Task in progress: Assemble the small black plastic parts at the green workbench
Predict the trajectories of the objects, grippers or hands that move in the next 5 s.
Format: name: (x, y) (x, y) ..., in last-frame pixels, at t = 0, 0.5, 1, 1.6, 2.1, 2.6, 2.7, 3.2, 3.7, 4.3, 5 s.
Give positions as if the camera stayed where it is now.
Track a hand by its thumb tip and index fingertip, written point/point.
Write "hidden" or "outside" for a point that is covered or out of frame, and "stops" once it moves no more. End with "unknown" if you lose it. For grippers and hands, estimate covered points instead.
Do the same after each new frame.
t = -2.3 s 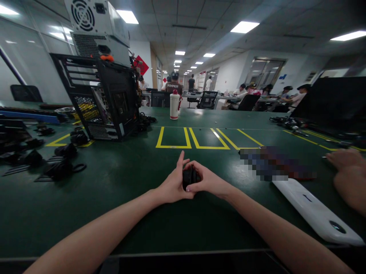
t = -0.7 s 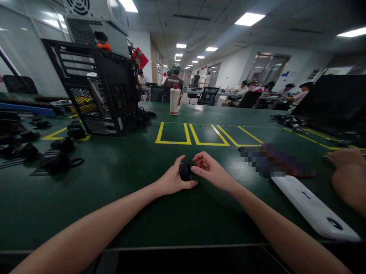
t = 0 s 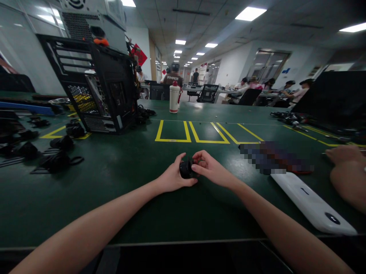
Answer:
left hand: (197, 182)/(189, 153) (196, 182)/(189, 154) (196, 180)/(188, 153) (196, 183)/(188, 153) (193, 181)/(186, 151) (190, 178)/(183, 146) (189, 177)/(183, 145) (188, 180)/(183, 144) (186, 177)/(181, 146) (187, 179)/(180, 147) (187, 179)/(182, 149)
right hand: (191, 168)/(192, 160) (194, 175)/(192, 166) (192, 170)/(192, 161) (194, 176)/(192, 167) (193, 173)/(191, 162) (191, 169)/(190, 157) (190, 170)/(190, 157) (193, 174)/(188, 162) (190, 168)/(187, 158) (191, 174)/(185, 165) (187, 173)/(183, 166)

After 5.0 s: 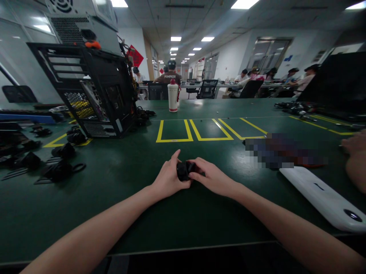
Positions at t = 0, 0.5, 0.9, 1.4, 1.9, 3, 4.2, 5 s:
black plastic socket with wires: (184, 171) (183, 172) (185, 172) (183, 174) (185, 175) (188, 173) (190, 177) (184, 179)
black plastic ring nut: (188, 170) (189, 172) (189, 172) (188, 173) hidden (192, 172) hidden (189, 179)
left hand: (190, 181)/(183, 150) (191, 182)/(184, 150) (191, 183)/(184, 152) (192, 187)/(182, 149) (194, 187)/(198, 157) (197, 186)/(197, 164) (196, 188)/(200, 166) (189, 189)/(193, 174)
right hand: (190, 175)/(186, 167) (193, 175)/(188, 156) (193, 176)/(189, 166) (194, 177)/(192, 169) (195, 179)/(193, 167) (195, 178)/(194, 162) (196, 177)/(197, 165) (193, 178)/(190, 166)

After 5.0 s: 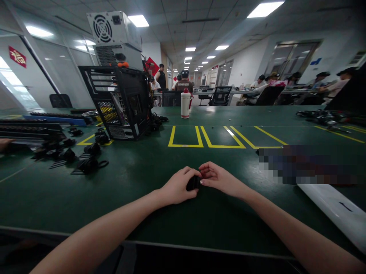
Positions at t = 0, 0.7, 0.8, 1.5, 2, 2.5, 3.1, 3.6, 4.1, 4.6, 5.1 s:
black plastic socket with wires: (193, 183) (186, 184) (187, 183) (189, 184) (185, 179) (182, 179) (110, 184) (50, 189) (41, 183) stops
black plastic ring nut: (197, 183) (193, 184) (193, 183) hidden hidden hidden (121, 178) (60, 181) (65, 182) (70, 184) (70, 184)
left hand: (198, 192)/(202, 178) (190, 193)/(194, 170) (192, 195)/(196, 171) (193, 191)/(202, 183) (191, 187)/(193, 177) (187, 189)/(189, 179) (122, 189)/(119, 184) (67, 188)/(62, 184) (58, 182)/(54, 177) (60, 180)/(59, 169) (97, 165)/(96, 153)
right hand: (202, 182)/(199, 171) (199, 188)/(196, 178) (197, 191)/(195, 179) (195, 184)/(196, 177) (211, 164)/(210, 153) (221, 153)/(222, 163) (214, 159)/(216, 168) (211, 162)/(214, 171) (208, 165)/(212, 173) (207, 166)/(211, 174) (206, 168)/(210, 176)

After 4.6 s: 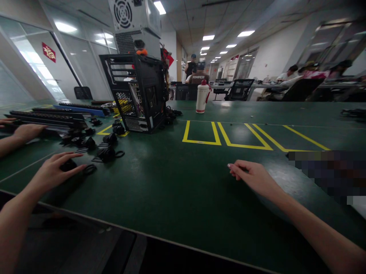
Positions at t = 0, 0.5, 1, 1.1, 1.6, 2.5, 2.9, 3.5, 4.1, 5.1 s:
black plastic socket with wires: (107, 155) (108, 152) (190, 159) (207, 167) (213, 172) (216, 171) (215, 170) (215, 171) stops
left hand: (83, 166)/(82, 155) (115, 155)/(114, 143) (196, 167)/(193, 151) (215, 176)/(212, 158) (219, 188)/(220, 162) (215, 181)/(221, 162) (216, 182)/(218, 162) (216, 184)/(219, 163) stops
right hand: (230, 166)/(233, 176) (229, 169)/(232, 178) (225, 171)/(222, 172) (224, 172)/(220, 168) (218, 182)/(219, 170) (224, 181)/(221, 165) (224, 177)/(222, 166) (225, 177)/(223, 166) (225, 181)/(222, 169) (224, 180)/(222, 166)

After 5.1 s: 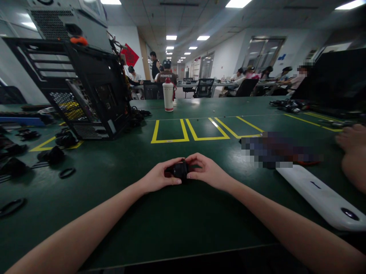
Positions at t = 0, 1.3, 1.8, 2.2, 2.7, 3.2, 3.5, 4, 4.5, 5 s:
right hand: (188, 177)/(186, 163) (186, 178)/(183, 162) (186, 178)/(185, 165) (186, 178)/(183, 164) (186, 183)/(183, 165) (186, 179)/(183, 165) (186, 178)/(184, 166) (185, 175)/(182, 163) (184, 169)/(180, 160) (184, 170)/(182, 162)

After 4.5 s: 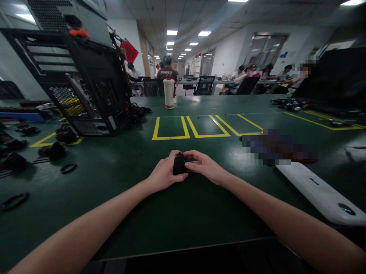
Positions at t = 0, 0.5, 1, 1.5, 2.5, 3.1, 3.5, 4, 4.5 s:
right hand: (186, 165)/(182, 156) (186, 166)/(184, 158) (187, 172)/(184, 159) (187, 168)/(183, 157) (187, 169)/(183, 159) (187, 168)/(185, 160) (187, 170)/(185, 159) stops

